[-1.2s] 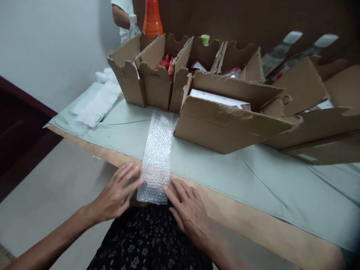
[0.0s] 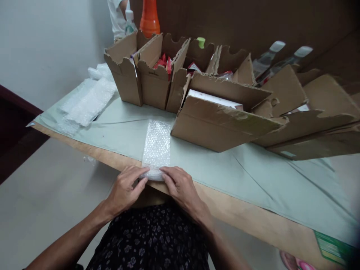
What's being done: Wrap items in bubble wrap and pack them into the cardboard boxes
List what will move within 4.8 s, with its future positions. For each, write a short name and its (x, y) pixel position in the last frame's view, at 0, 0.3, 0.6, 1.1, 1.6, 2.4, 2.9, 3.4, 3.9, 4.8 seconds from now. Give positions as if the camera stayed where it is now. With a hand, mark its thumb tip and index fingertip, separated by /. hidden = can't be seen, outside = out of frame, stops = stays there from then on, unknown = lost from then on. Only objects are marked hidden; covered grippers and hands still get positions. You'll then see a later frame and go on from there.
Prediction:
bubble wrap sheet: (156, 152) (156, 150) (156, 160) (157, 163) (161, 159) (182, 186) (292, 103) (259, 112) (266, 106) (263, 113)
left hand: (144, 177)/(150, 171) (145, 165)/(148, 157) (146, 179)/(152, 172) (146, 176)/(151, 167) (140, 172)/(137, 156) (172, 193)/(184, 189) (176, 169)/(181, 163) stops
right hand: (164, 175)/(158, 170) (162, 177)/(156, 170) (164, 180)/(157, 174) (164, 176)/(158, 169) (167, 169)/(162, 161) (195, 194)/(191, 171) (314, 99)/(322, 73) (261, 114)/(254, 117) (287, 98)/(268, 96) (261, 99)/(259, 107)

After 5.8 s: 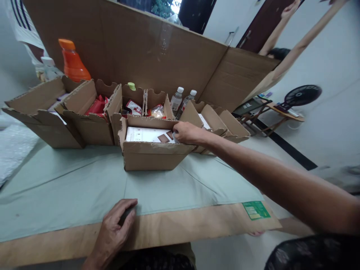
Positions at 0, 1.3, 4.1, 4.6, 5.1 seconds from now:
bubble wrap sheet: (175, 137) (201, 152) (188, 130) (186, 143) (185, 141)
cardboard box with white package: (154, 145) (176, 164) (187, 157) (192, 174) (186, 171)
left hand: (134, 209)/(138, 203) (145, 201)/(133, 177) (168, 182)/(169, 166) (168, 205)/(173, 183) (158, 124)/(163, 108)
right hand: (172, 137)/(172, 137) (197, 182)/(196, 171) unknown

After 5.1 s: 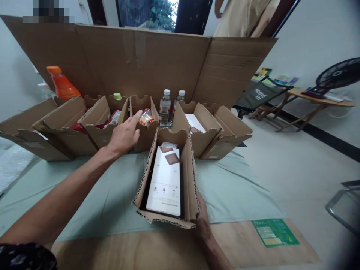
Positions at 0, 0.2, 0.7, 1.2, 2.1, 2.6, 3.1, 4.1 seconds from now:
cardboard box with white package: (168, 180) (168, 180) (166, 173) (167, 149) (165, 124) stops
cardboard box with red and clear snack packet: (144, 123) (139, 125) (138, 126) (138, 126) (138, 126) (138, 126) (138, 126) (133, 130)
left hand: (135, 130)/(140, 113) (127, 127)/(134, 120) (141, 217)/(150, 199) (152, 185)/(154, 176) (154, 161)/(151, 148) (155, 154)/(153, 139) (155, 154)/(153, 139) (93, 233)/(103, 221)
right hand: (190, 194)/(183, 178) (189, 192)/(181, 181) (188, 198)/(182, 176) (189, 168)/(180, 152) (199, 150)/(199, 138) (191, 138)/(189, 136) (174, 136)/(175, 131) (136, 134)/(136, 136)

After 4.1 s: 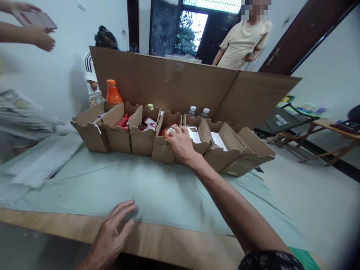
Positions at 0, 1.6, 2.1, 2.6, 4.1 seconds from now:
cardboard box with red and clear snack packet: (167, 137) (184, 160) stops
bubble wrap sheet: (48, 159) (54, 155) (51, 148) (132, 251) (167, 203)
left hand: (131, 217)/(137, 209) (38, 165)/(36, 159) (31, 164)/(33, 164) (114, 232)/(111, 238) (148, 190)/(152, 172)

